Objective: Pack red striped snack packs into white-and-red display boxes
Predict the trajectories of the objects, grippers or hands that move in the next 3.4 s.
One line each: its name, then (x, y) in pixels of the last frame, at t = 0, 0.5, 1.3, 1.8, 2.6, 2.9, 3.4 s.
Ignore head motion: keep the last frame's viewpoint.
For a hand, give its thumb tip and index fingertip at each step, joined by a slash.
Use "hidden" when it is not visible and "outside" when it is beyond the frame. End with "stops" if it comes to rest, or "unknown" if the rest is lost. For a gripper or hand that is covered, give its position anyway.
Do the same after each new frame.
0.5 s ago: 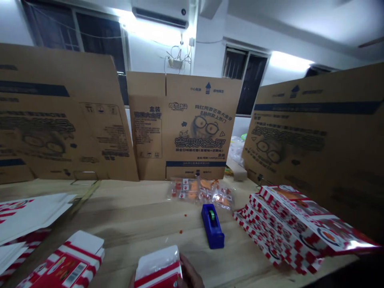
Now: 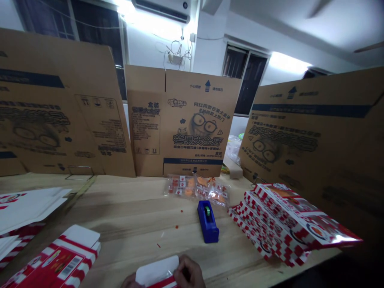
red-and-white striped display box: (158, 277) outside outside outside outside outside outside
right hand: (174, 272)/(180, 276) (178, 276)/(177, 285) (174, 280)/outside (176, 285)/outside (214, 225)/(216, 228) unknown

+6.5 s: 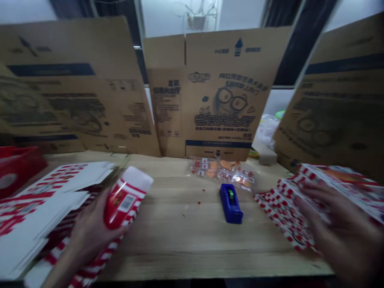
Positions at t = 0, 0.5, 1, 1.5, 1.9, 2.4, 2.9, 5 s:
red-and-white striped display box: (120, 210) (176, 232) (182, 242) (177, 275) (180, 277) (181, 284) (182, 285) (163, 273)
left hand: (129, 219)/(112, 188) (173, 237)/(160, 206) (168, 240)/(166, 252) (164, 235)/(165, 217) (166, 231)/(169, 230) (170, 236)/(169, 235) (169, 237)/(170, 239) (160, 223)/(162, 219)
right hand: (269, 205)/(268, 191) (182, 233)/(180, 224) (192, 226)/(190, 222) (195, 247)/(194, 229) (194, 228)/(193, 230) (194, 231)/(194, 232) (193, 232)/(194, 232) unknown

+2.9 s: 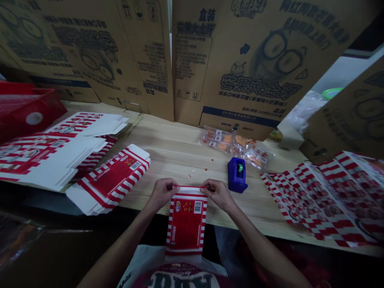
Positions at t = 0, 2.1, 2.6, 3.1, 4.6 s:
red-and-white striped display box: (187, 222) (174, 211) (168, 228) (171, 230) (171, 198)
left hand: (179, 189)/(179, 190) (173, 177)/(174, 174) (184, 193)/(186, 194) (187, 197)/(189, 198) (168, 206)/(177, 185)

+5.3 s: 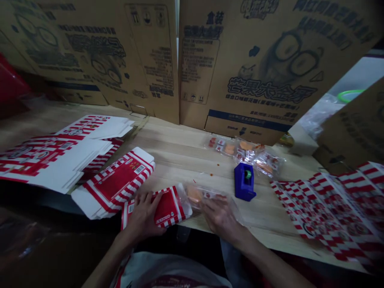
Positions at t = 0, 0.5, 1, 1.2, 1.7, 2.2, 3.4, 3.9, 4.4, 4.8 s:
red-and-white striped display box: (156, 210) (160, 214) (162, 214) (163, 214) (172, 215) (193, 223) (189, 245) (191, 244) (190, 246) (188, 243)
clear plastic snack pack: (210, 200) (209, 203) (207, 206) (205, 206) hidden hidden hidden hidden hidden hidden
left hand: (160, 226)/(161, 193) (165, 235)/(167, 198) (169, 233)/(169, 196) (170, 236)/(170, 197) (180, 233)/(180, 197) (190, 211)/(183, 188) (184, 208)/(185, 204) (182, 205)/(184, 207) (185, 209)/(184, 212) (182, 205)/(183, 209)

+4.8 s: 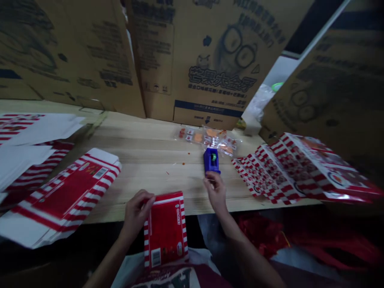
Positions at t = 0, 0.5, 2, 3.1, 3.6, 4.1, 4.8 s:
red-and-white striped display box: (165, 230) (167, 228) (175, 230) (195, 174) (344, 157) (301, 138) (301, 138)
red-and-white striped display box: (63, 194) (63, 194) (63, 194) hidden hidden (112, 169) (167, 195)
left hand: (155, 198)/(156, 201) (161, 197)/(159, 197) (169, 200)/(168, 201) unknown
right hand: (205, 179)/(205, 175) (218, 167)/(217, 169) (173, 203)/(177, 198) (223, 164)/(215, 160) outside unknown

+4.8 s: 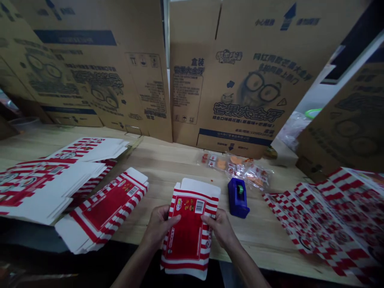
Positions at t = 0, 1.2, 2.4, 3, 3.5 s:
red-and-white striped display box: (190, 227) (186, 248) (186, 256) stops
left hand: (183, 215)/(182, 214) (179, 209)/(179, 206) (178, 216)/(176, 219) (177, 217)/(177, 218) (180, 220)/(178, 216)
right hand: (201, 216)/(198, 212) (200, 212)/(202, 211) (200, 216)/(203, 220) (242, 206)/(243, 203) (247, 203)/(245, 204)

